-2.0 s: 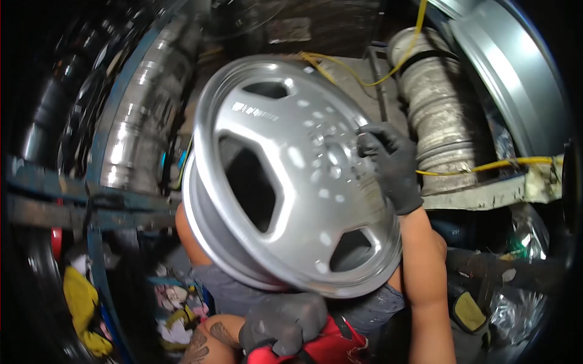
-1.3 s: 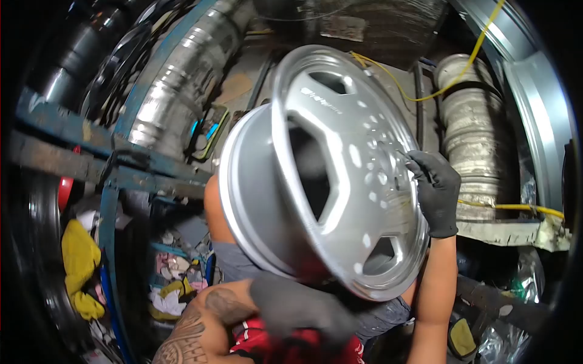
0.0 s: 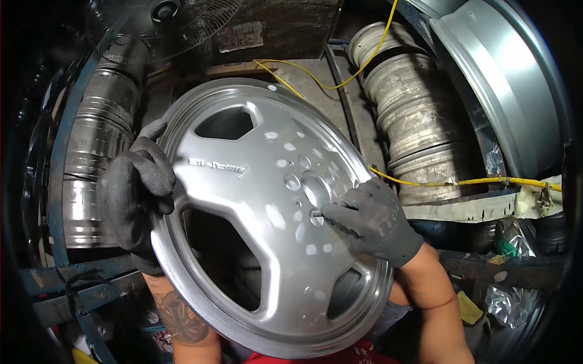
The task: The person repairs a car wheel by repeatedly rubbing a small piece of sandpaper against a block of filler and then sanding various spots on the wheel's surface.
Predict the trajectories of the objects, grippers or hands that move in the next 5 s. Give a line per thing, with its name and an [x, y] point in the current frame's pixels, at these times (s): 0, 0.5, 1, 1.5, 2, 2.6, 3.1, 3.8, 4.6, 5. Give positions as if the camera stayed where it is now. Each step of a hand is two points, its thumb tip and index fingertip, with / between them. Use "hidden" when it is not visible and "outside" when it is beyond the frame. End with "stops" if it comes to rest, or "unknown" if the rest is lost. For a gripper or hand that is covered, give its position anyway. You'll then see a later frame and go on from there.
left hand: [146, 195]/[159, 180] [171, 212]/[150, 179] [169, 195]/[151, 202] [176, 206]/[149, 199] [148, 198]/[151, 197] [147, 196]/[150, 200] [136, 190]/[151, 198] [172, 185]/[162, 197] [166, 191]/[153, 198] [175, 204]/[154, 197]

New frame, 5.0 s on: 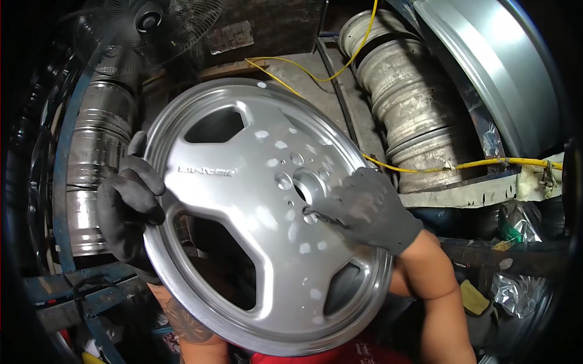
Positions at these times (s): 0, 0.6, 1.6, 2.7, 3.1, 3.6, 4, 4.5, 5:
small folded piece of dark sandpaper: [315, 214] [317, 213] [319, 213] [294, 257] [311, 257] [305, 263] [297, 277] [296, 293] [383, 162]
left hand: [161, 203]/[142, 198] [147, 214]/[130, 186] [135, 205]/[144, 199] [289, 281]/[274, 266] [294, 301]/[288, 291] [305, 290]/[287, 271] [299, 288]/[280, 281] [298, 314]/[296, 303] [195, 248]/[207, 246]
right hand: [332, 215]/[320, 211] [332, 216]/[320, 209] [330, 218]/[320, 205] [313, 251]/[298, 244] [309, 262]/[299, 250] [305, 270]/[300, 250] [304, 282]/[298, 269] [306, 306]/[297, 287] [384, 184]/[386, 164]

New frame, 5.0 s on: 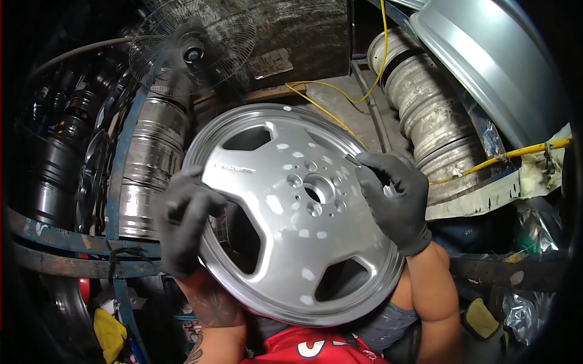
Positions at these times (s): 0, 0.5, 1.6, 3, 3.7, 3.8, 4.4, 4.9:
silver alloy wheel with filler spots: [295, 209] [291, 213] [285, 212] stops
small folded piece of dark sandpaper: [354, 161] [322, 203] [314, 210] stops
left hand: [208, 203]/[217, 207] [172, 193]/[192, 209] [164, 201]/[190, 212] [168, 209]/[192, 213] [168, 205]/[195, 214] [168, 204]/[195, 215] [162, 203]/[193, 208] [162, 201]/[192, 212]
right hand: [357, 179]/[356, 162] [333, 206]/[331, 197] [324, 211]/[315, 203] [327, 217]/[317, 208] [330, 216]/[314, 205] [331, 216]/[315, 205] [327, 214]/[315, 206] [324, 212]/[311, 203]

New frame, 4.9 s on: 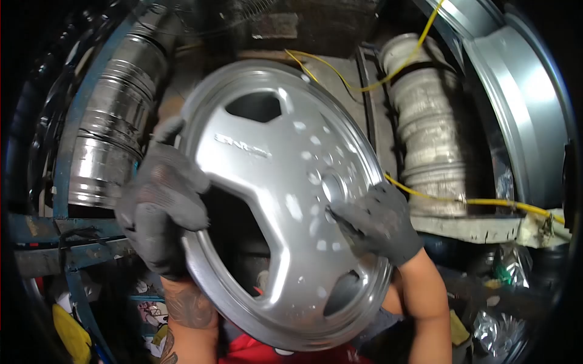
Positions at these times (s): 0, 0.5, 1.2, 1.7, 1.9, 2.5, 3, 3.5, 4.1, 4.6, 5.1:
small folded piece of dark sandpaper: [334, 215] [334, 217] [337, 213] [334, 215] [335, 213] [340, 214] [354, 216] [334, 217] [369, 194] [339, 173] [357, 162]
left hand: [144, 207]/[192, 218] [128, 194]/[173, 197] [149, 217]/[172, 219] [134, 210]/[176, 217] [132, 212]/[173, 213] [137, 213]/[176, 214] [136, 211]/[180, 222] [138, 220]/[180, 223] [126, 129]/[165, 157] [146, 141]/[176, 156] [135, 185]/[174, 198]
right hand: [346, 217]/[337, 206] [344, 220]/[338, 211] [348, 217]/[343, 211] [345, 219]/[341, 213] [346, 218]/[341, 211] [347, 221]/[341, 213] [355, 222]/[354, 214] [345, 221]/[340, 211] [362, 191]/[357, 178] [342, 187]/[337, 170] [342, 195]/[343, 191]

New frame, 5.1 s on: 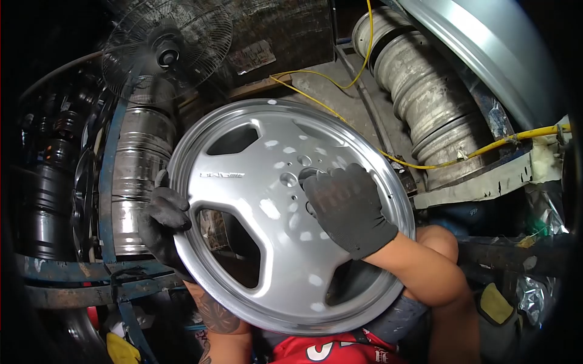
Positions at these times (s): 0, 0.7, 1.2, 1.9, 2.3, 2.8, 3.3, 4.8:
small folded piece of dark sandpaper: [319, 160] [334, 138] [349, 117] [350, 122] [349, 127] [359, 112] [365, 100] [367, 97]
left hand: [147, 220]/[174, 224] [210, 141]/[217, 151] [341, 103]/[351, 92] [345, 139]/[359, 108] [345, 154]/[357, 136] [352, 130]/[350, 119] [364, 111]/[362, 109] [358, 96]/[353, 87]
right hand: [317, 193]/[317, 190] [333, 148]/[325, 126] [345, 113]/[341, 113] [342, 123]/[346, 126] [348, 135]/[354, 140] [363, 118]/[370, 120] [372, 109]/[369, 110] [378, 96]/[373, 101]

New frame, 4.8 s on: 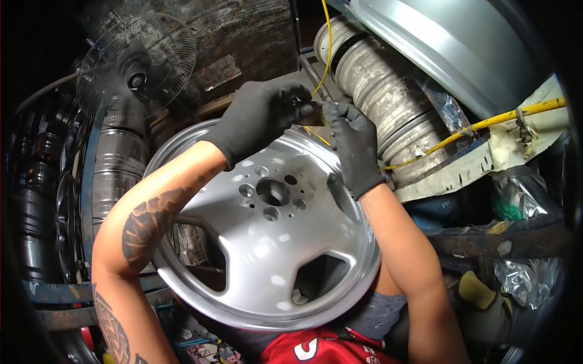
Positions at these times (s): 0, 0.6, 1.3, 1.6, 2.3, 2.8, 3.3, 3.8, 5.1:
silver alloy wheel with filler spots: [264, 220] [264, 220] [264, 220] [264, 220] [264, 220] [264, 220] [264, 220] [264, 220] [258, 240]
small folded piece of dark sandpaper: [315, 109] [311, 104] [315, 103] [312, 107] [313, 106] [321, 108] [325, 110] [310, 120] [279, 201]
left hand: [304, 110]/[301, 101] [300, 99]/[300, 98] [305, 110]/[306, 105] [304, 115]/[301, 114] [309, 111]/[303, 109] [312, 117]/[309, 113] [311, 114]/[313, 99] [236, 114]/[238, 93] outside
right hand: [326, 106]/[323, 112] [318, 109]/[313, 104] [319, 112]/[316, 107] [316, 114]/[312, 106] [322, 107]/[309, 108] [324, 111]/[313, 117] [323, 113]/[315, 110] [308, 124]/[308, 122] [272, 195]/[274, 175]

